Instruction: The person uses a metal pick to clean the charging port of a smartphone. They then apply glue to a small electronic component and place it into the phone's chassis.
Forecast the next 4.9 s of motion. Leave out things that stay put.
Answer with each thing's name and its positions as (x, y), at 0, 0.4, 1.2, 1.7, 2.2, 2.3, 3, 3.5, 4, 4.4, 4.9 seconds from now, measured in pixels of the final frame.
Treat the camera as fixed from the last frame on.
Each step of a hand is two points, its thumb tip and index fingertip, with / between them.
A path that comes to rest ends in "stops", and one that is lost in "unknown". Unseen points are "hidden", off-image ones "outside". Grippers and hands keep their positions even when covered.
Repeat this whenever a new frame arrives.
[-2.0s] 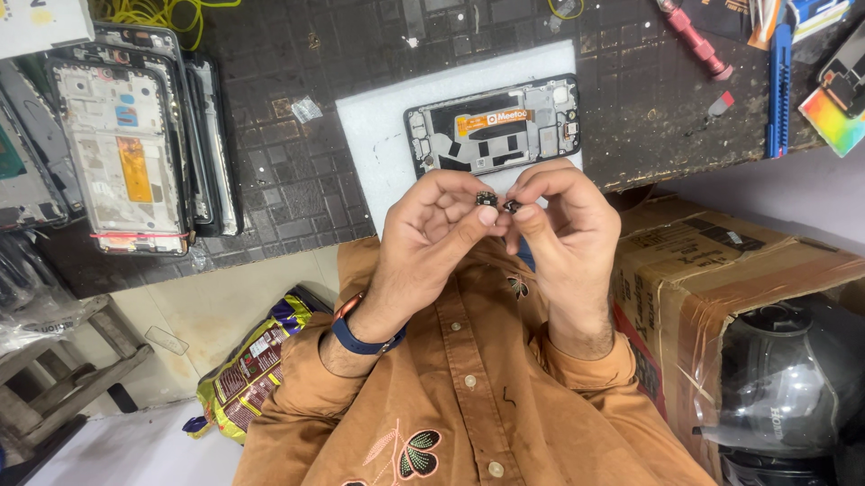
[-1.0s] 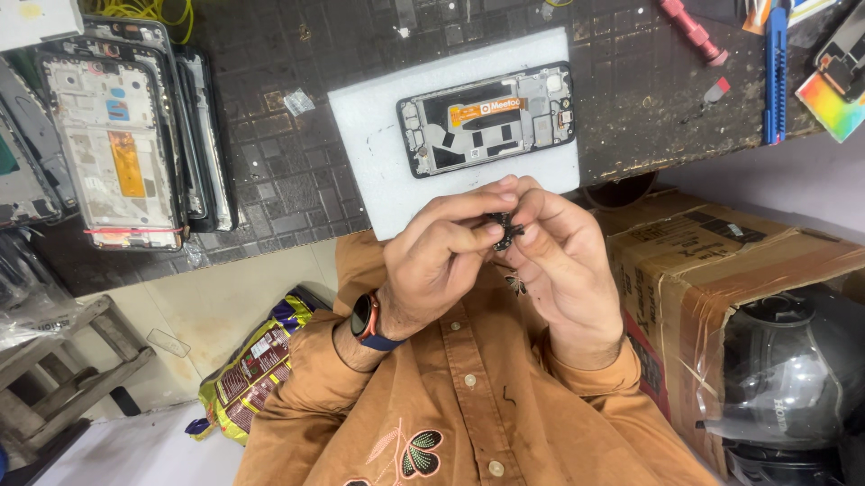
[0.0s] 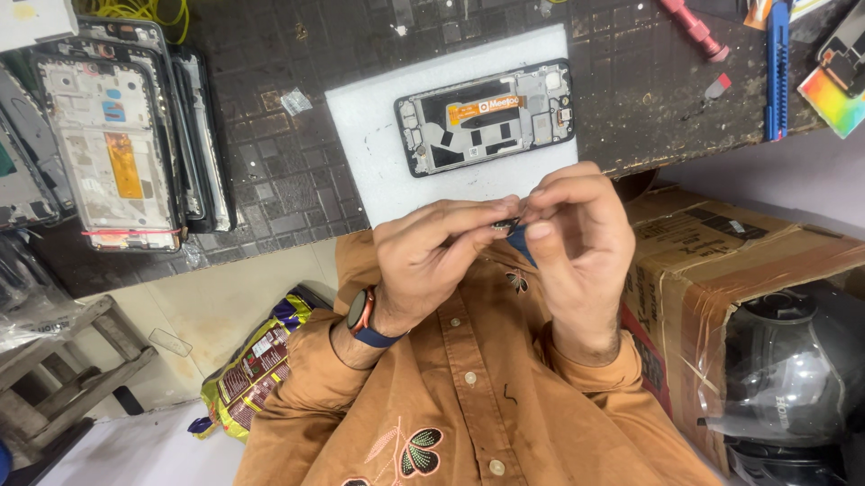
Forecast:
small black circuit board: (504, 224) (505, 217) (503, 206) (506, 208) (507, 206) (504, 215) (500, 219) (487, 227) (490, 218) (489, 214) (477, 223)
left hand: (495, 225)/(498, 204) (497, 223)/(498, 193) (490, 216)/(488, 173) (495, 218)/(495, 176) (496, 228)/(494, 179) (500, 226)/(493, 169) (477, 220)/(476, 202) (491, 242)/(487, 192) (495, 224)/(497, 202) (492, 223)/(496, 204) (484, 231)/(477, 210)
right hand: (526, 218)/(535, 203) (515, 215)/(527, 209) (517, 204)/(524, 192) (518, 202)/(527, 193) (515, 212)/(521, 198) (514, 212)/(518, 198) (524, 215)/(509, 195) (513, 218)/(521, 208) (507, 219)/(519, 194) (515, 215)/(516, 194) (500, 219)/(505, 206)

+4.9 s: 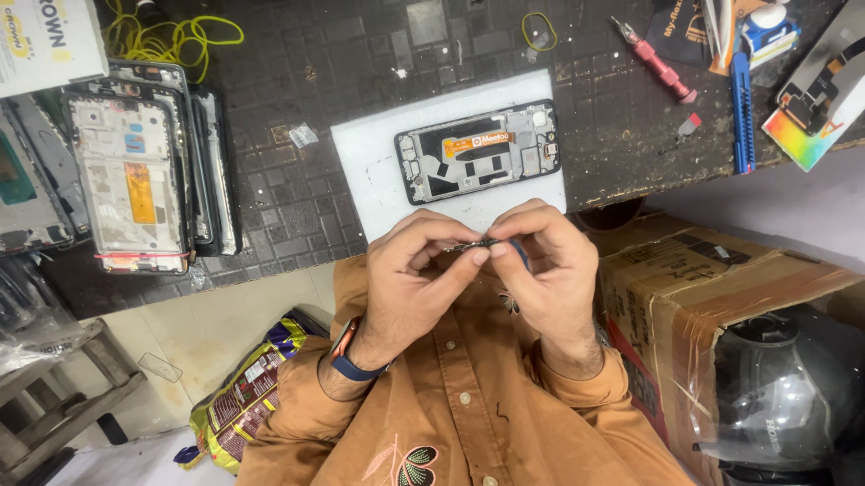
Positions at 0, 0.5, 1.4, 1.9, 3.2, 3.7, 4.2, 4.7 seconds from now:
small black circuit board: (472, 246) (431, 224) (409, 204) (413, 218) (426, 226) (416, 216) (429, 222) (423, 192)
tiny black rubber gasket: hidden hidden hidden (492, 117) (478, 204) hidden hidden hidden
left hand: (479, 254)/(472, 234) (436, 231)/(428, 216) (416, 213)/(413, 188) (411, 223)/(410, 206) (473, 213)/(470, 202) (462, 205)/(458, 199) (470, 216)/(465, 211) (455, 180)/(450, 185)
right hand: (493, 243)/(498, 231) (537, 75)/(537, 53) outside (504, 120)/(510, 112) (488, 207)/(489, 200) (477, 198)/(481, 196) (485, 206)/(481, 197) (488, 176)/(477, 187)

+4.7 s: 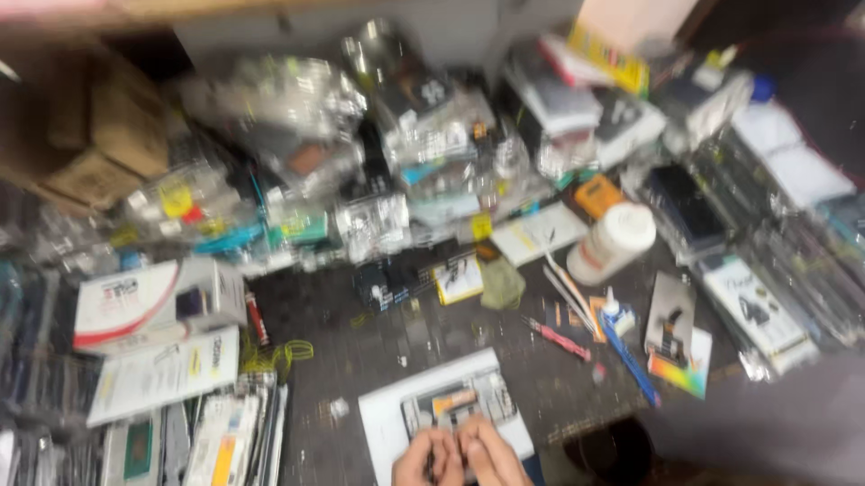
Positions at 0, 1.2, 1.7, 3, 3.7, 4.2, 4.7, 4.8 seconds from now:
small black circuit board: (430, 463) (441, 475) (443, 447) (469, 457) (469, 457) (470, 458) (465, 454) (464, 453)
left hand: (453, 450)/(450, 454) (469, 469)/(463, 452) (454, 461)/(449, 428) (463, 460)/(465, 427) (465, 460)/(470, 442) (466, 462)/(468, 448) stops
right hand: (461, 424)/(457, 435) (477, 463)/(478, 453) (482, 459)/(482, 445) (481, 454)/(482, 446) (481, 455)/(485, 446) (480, 451)/(484, 444) (476, 450)/(472, 437) (474, 453)/(470, 437)

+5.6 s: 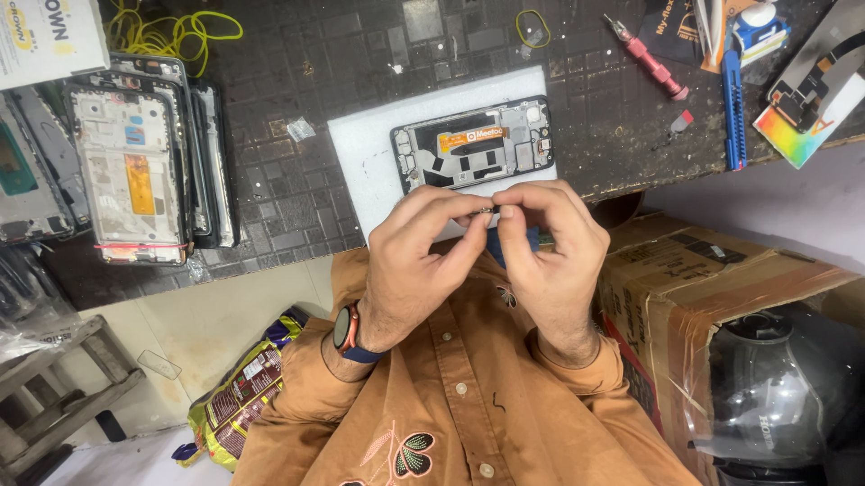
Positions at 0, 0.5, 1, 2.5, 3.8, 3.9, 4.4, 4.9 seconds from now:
small black circuit board: (476, 215) (440, 215) hidden hidden (432, 232) (431, 231) (435, 234) (443, 217)
left hand: (483, 218)/(481, 200) (462, 214)/(464, 196) (492, 219)/(484, 201) (487, 222)/(481, 212) (480, 225)/(474, 215) (479, 225)/(473, 215) (484, 230)/(476, 219) (488, 234)/(485, 215)
right hand: (508, 205)/(508, 194) (513, 200)/(510, 199) (507, 205)/(509, 200) (510, 210)/(517, 200) (494, 229)/(508, 211) (492, 229)/(506, 212) (494, 221)/(505, 211) (515, 212)/(517, 210)

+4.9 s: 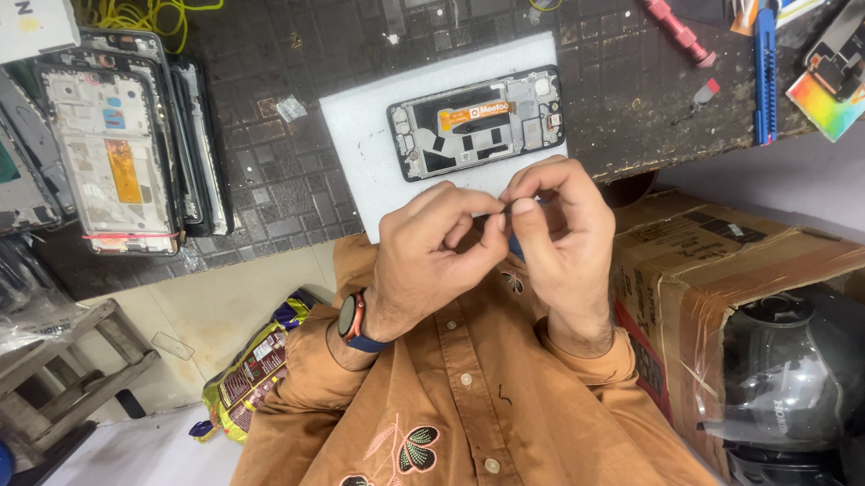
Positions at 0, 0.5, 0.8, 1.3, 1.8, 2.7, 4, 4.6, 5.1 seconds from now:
small black circuit board: (440, 204) (448, 185) (481, 197) (486, 197) (488, 196) (486, 201) (489, 224) (492, 217) (494, 218)
tiny black rubber gasket: (508, 207) (523, 190) (518, 188) (497, 193) (497, 194) (493, 200) (493, 218) (498, 208) hidden
left hand: (490, 221)/(486, 201) (442, 190)/(439, 162) (477, 205)/(478, 188) (485, 210)/(483, 189) (485, 211)/(480, 183) (478, 215)/(477, 190) (480, 234)/(477, 216) (475, 224)/(475, 207) (466, 223)/(468, 212)
right hand: (519, 198)/(521, 195) (531, 187)/(538, 176) (524, 186)/(530, 178) (508, 193)/(510, 183) (505, 199)/(512, 184) (498, 204)/(503, 191) (494, 226)/(509, 214) (499, 215)/(514, 212) (632, 207)/(619, 182)

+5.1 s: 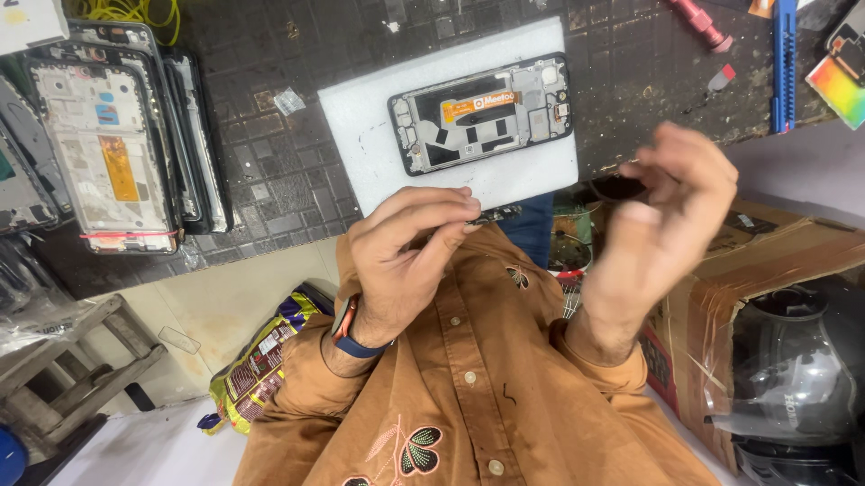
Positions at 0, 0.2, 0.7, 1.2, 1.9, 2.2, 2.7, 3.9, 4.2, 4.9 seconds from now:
phone chassis with orange flex cable: (480, 113) (480, 113) (480, 113) (491, 112) (479, 102) (490, 108) (478, 113) (465, 107) (473, 122) (572, 153)
small black circuit board: (496, 215) (505, 231) (530, 205) (537, 207) (547, 208) (535, 213) (483, 209) (482, 203) (475, 224) (470, 166)
left hand: (468, 220)/(469, 209) (475, 230)/(480, 221) (452, 177)/(424, 117) (472, 173)/(447, 69) (477, 139)/(451, 110) (475, 137)/(487, 105) (466, 133)/(476, 92) (470, 193)/(440, 95) (456, 211)/(437, 112) (467, 196)/(460, 113)
right hand: (641, 201)/(627, 175) (560, 217)/(538, 206) (544, 219)/(546, 189) (544, 216)/(545, 199) (549, 209)/(550, 202) (543, 211)/(550, 201) (506, 211)/(509, 200) (501, 204)/(520, 184) (494, 222)/(517, 198) (573, 188)/(569, 164)

